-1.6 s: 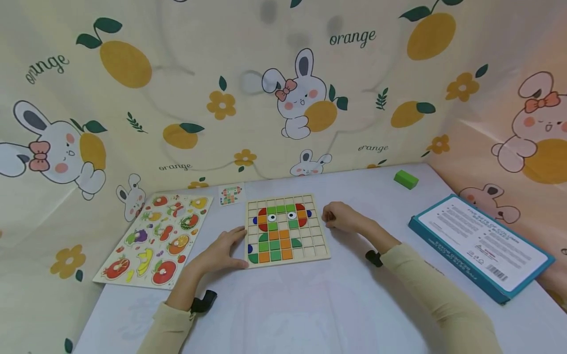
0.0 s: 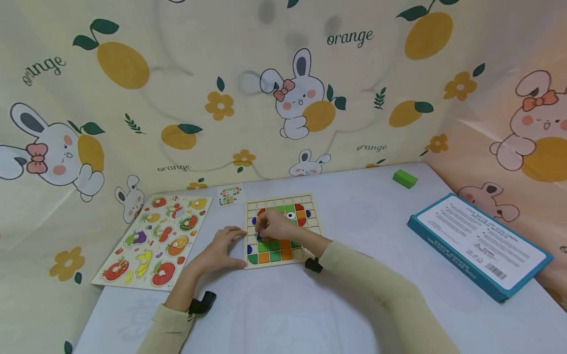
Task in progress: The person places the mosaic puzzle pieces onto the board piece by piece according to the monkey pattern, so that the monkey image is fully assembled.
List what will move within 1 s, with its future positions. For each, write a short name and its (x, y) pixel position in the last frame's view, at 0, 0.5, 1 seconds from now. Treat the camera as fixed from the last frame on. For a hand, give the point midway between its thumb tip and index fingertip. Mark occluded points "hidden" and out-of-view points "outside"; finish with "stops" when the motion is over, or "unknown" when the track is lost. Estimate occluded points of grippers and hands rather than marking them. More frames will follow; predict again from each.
right hand: (264, 233) (253, 239) (252, 241)

